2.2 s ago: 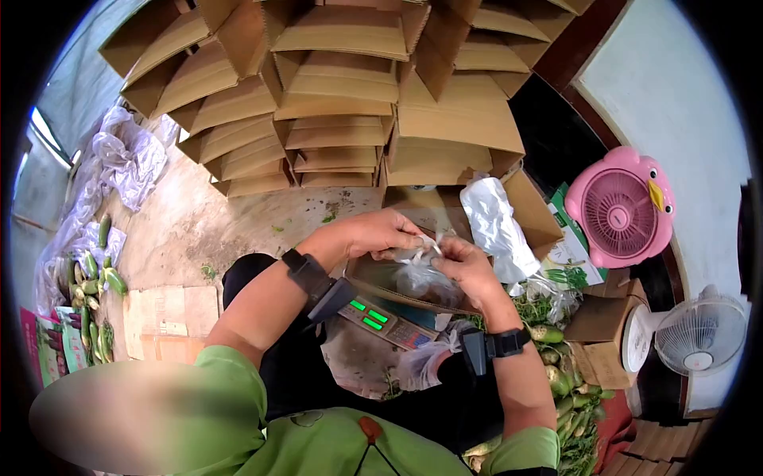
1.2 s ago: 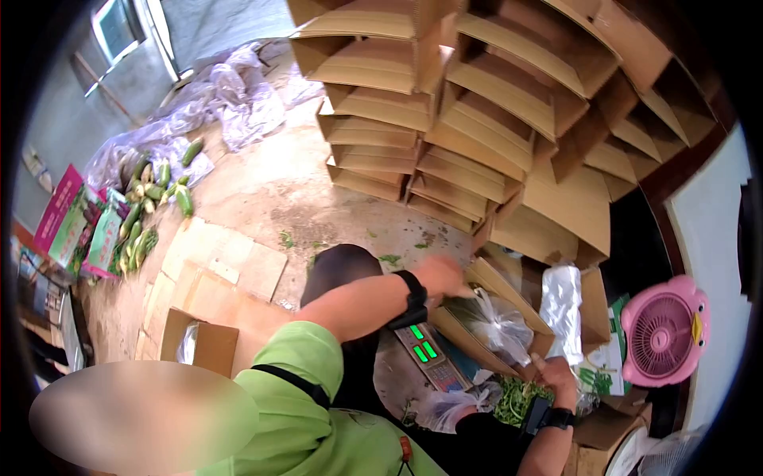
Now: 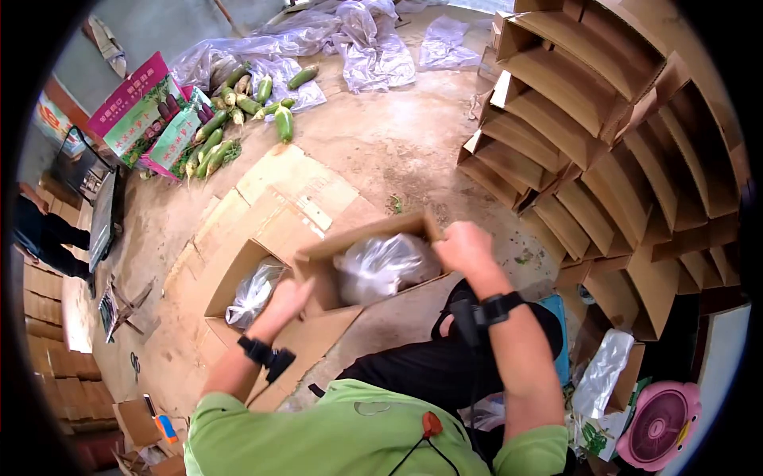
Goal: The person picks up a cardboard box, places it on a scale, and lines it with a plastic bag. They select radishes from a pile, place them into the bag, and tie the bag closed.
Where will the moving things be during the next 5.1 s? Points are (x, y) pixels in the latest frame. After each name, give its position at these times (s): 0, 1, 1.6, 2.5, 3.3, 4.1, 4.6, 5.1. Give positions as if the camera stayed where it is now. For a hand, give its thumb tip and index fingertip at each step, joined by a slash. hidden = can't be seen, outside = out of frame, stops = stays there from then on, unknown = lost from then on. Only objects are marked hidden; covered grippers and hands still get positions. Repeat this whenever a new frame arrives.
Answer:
brown cardboard box: (370, 264) (310, 308) hidden hidden hidden hidden hidden hidden
brown cardboard box: hidden hidden hidden hidden (635, 382) (574, 365) stops
left hand: (313, 278)/(303, 297) (335, 311)/(327, 321) (617, 360)/(618, 356) (598, 357)/(600, 352) (618, 289)/(620, 283) (573, 369)/(581, 356) (587, 367)/(592, 360) (611, 372)/(607, 369)
right hand: (445, 241)/(450, 239) (580, 286)/(578, 276) unknown

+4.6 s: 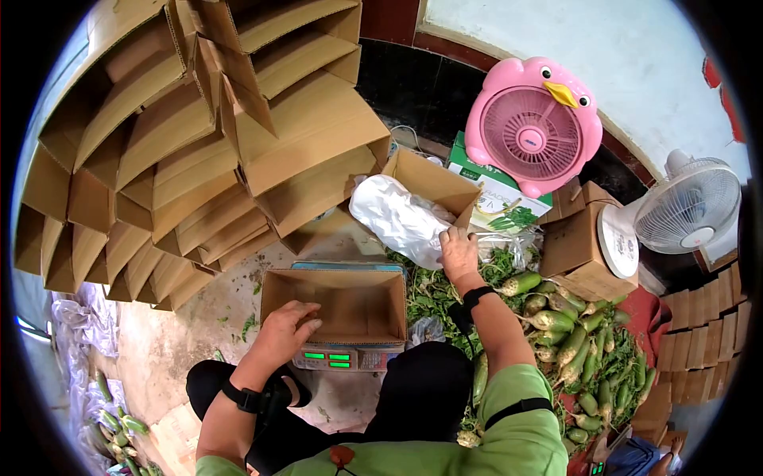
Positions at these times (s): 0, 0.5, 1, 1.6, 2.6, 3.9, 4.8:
clear plastic bag: (402, 221) (403, 222) (406, 216) (405, 214) (408, 205) (383, 140) (290, 201)
left hand: (316, 321)/(317, 305) (335, 289)/(340, 283) (430, 223)/(426, 230) (431, 212)/(423, 222) (408, 185)/(414, 191) (371, 94)/(378, 89) (176, 178)/(205, 153)
right hand: (441, 253)/(445, 236) (449, 230)/(450, 230) (454, 214)/(455, 215) (450, 214)/(450, 215) (435, 229)/(426, 220) (431, 192)/(431, 188) (406, 181)/(408, 175)

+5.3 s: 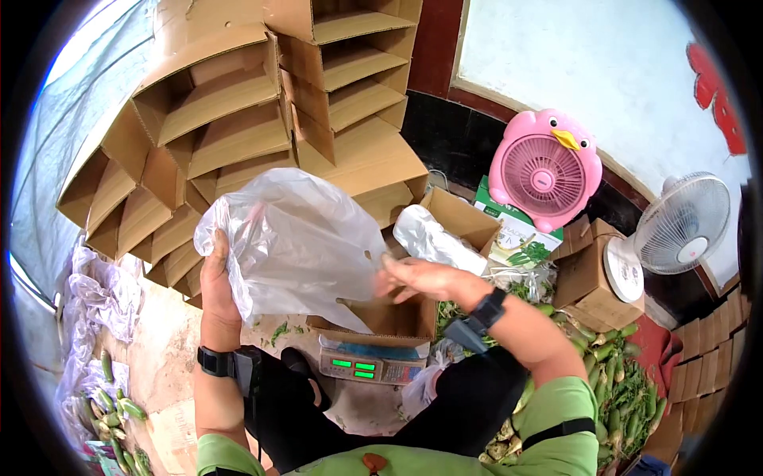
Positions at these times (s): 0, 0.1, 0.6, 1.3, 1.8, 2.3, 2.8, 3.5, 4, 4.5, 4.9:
clear plastic bag: (296, 246) (288, 259) (299, 286) (320, 267) (309, 279) (366, 276) (352, 277) (352, 295) (376, 310) (374, 300) (373, 311)
left hand: (217, 224)/(245, 207) (210, 241)/(238, 226) (231, 268)/(242, 258) (240, 252)/(201, 240) (344, 278)/(342, 277) (332, 285)/(330, 280) (259, 275)/(248, 252) (298, 224)/(305, 217) (316, 269)/(322, 269) (316, 254)/(322, 261) (310, 292)/(311, 291)
right hand: (384, 251)/(373, 278) (369, 255)/(353, 276) (372, 287)/(364, 286) (386, 252)/(401, 259) (360, 269)/(371, 272) (417, 233)/(410, 227) (445, 219)/(435, 246) (430, 313)/(428, 292) (442, 271)/(453, 271) (430, 285)/(429, 285) (433, 294)/(439, 289)

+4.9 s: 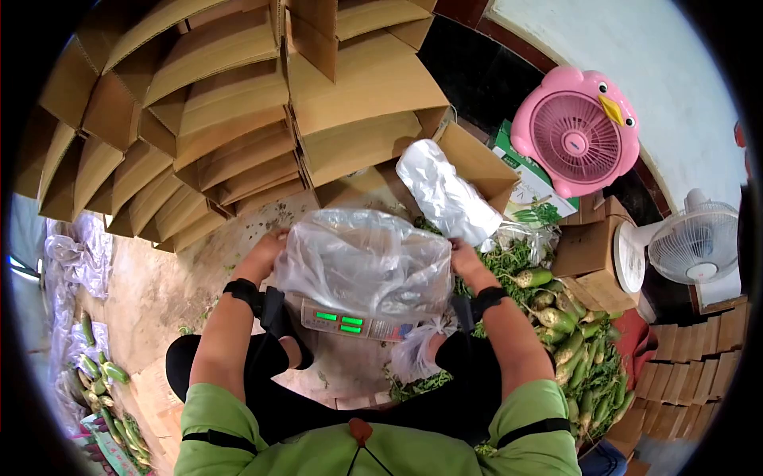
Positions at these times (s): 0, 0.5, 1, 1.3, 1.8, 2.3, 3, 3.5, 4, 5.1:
clear plastic bag: (367, 262) (367, 269) (367, 266) (366, 262) (374, 276) (365, 269) (369, 270) (370, 272) (364, 275) (367, 280)
left hand: (293, 238)/(294, 234) (278, 293)/(285, 267) (291, 291)/(287, 289) (298, 294)/(298, 291) (306, 260)/(311, 252) (324, 271)/(338, 254) (376, 289)/(395, 279) (373, 288)/(390, 273) (386, 283)/(393, 271) (359, 287)/(361, 273)
right hand: (437, 247)/(442, 241) (432, 302)/(445, 284) (433, 315)/(444, 281) (420, 307)/(429, 294) (459, 262)/(453, 255) (427, 303)/(431, 271) (423, 289)/(426, 265) (430, 290)/(450, 235) (421, 282)/(434, 245) (427, 279)/(426, 254)

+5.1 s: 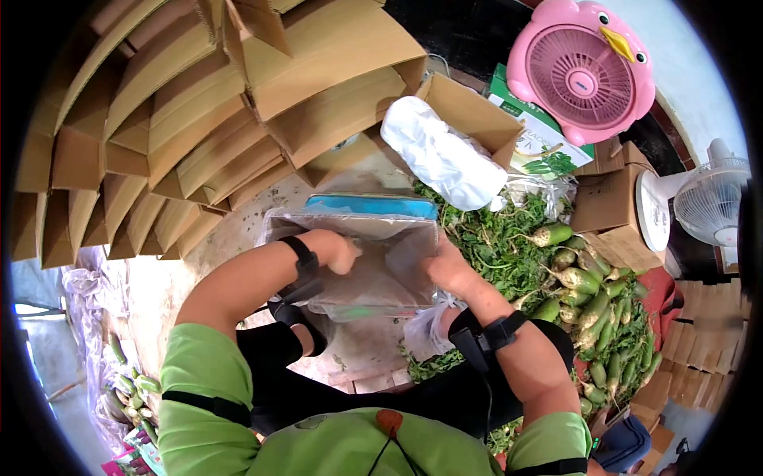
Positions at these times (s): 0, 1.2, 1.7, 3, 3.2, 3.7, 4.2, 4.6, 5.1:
brown cardboard box: (352, 262) (369, 259) (388, 274) (376, 258) (369, 253) (367, 252) (374, 253) (369, 251) (367, 255)
clear plastic bag: (360, 262) (366, 250) (385, 265) (375, 244) (367, 242) (365, 243) (371, 241) (368, 239) (363, 248)
green radish with pale tip: hidden (541, 368) (541, 368) (541, 368) (541, 368) (548, 363) (548, 343) stops
large green radish with long root: hidden hidden (507, 330) (507, 330) (507, 330) (507, 330) (507, 330) (507, 330) (506, 305)
left hand: (353, 269)/(356, 253) (359, 305)/(379, 283) (345, 328)/(371, 297) (348, 313)/(361, 284) (343, 310)/(358, 282) (340, 309)/(356, 281) (345, 308)/(359, 282) (345, 310)/(359, 282) (342, 312)/(350, 284)
right hand: (424, 255)/(421, 226) (432, 232)/(446, 201) (610, 343)/(615, 330) (498, 391)/(498, 393) (503, 398)/(501, 397) (547, 381)/(542, 381) (474, 395)/(473, 382) (512, 377)/(511, 380) (520, 292)/(523, 293)

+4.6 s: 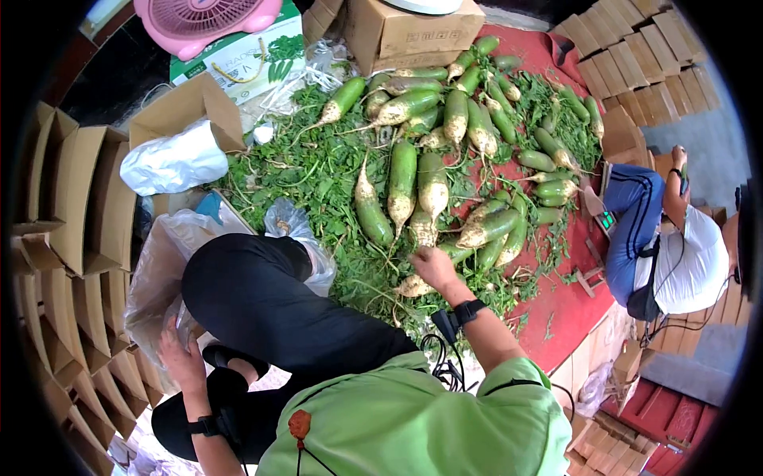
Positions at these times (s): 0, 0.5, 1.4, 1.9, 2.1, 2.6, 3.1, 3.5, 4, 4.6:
brown cardboard box: (167, 283) (174, 285) (157, 285) (157, 285) (157, 285) (157, 285) (157, 285) (151, 299) (178, 289) (163, 308)
clear plastic bag: (163, 276) (172, 283) (149, 279) (149, 279) (149, 279) (149, 279) (149, 279) (153, 296) (183, 282) (167, 308)
large green radish with long root: (372, 213) (368, 190) (363, 132) (293, 106) (300, 107) (296, 96) (227, 80) (73, 269) (162, 321) (179, 306)
left hand: (190, 335)/(172, 311) (191, 339)/(172, 317) (154, 265)/(153, 235) (213, 155)/(221, 142) (218, 158)/(221, 148) (245, 165)/(243, 164) (151, 179)/(156, 182) (116, 328)/(107, 311) (166, 353)/(130, 319) (166, 349)/(128, 315)
right hand: (410, 251)/(416, 252) (358, 170)/(368, 167) (424, 81)/(412, 78) (366, 31)/(351, 29) (366, 32)/(353, 29) outside/(278, 10) outside/(180, 4) unknown

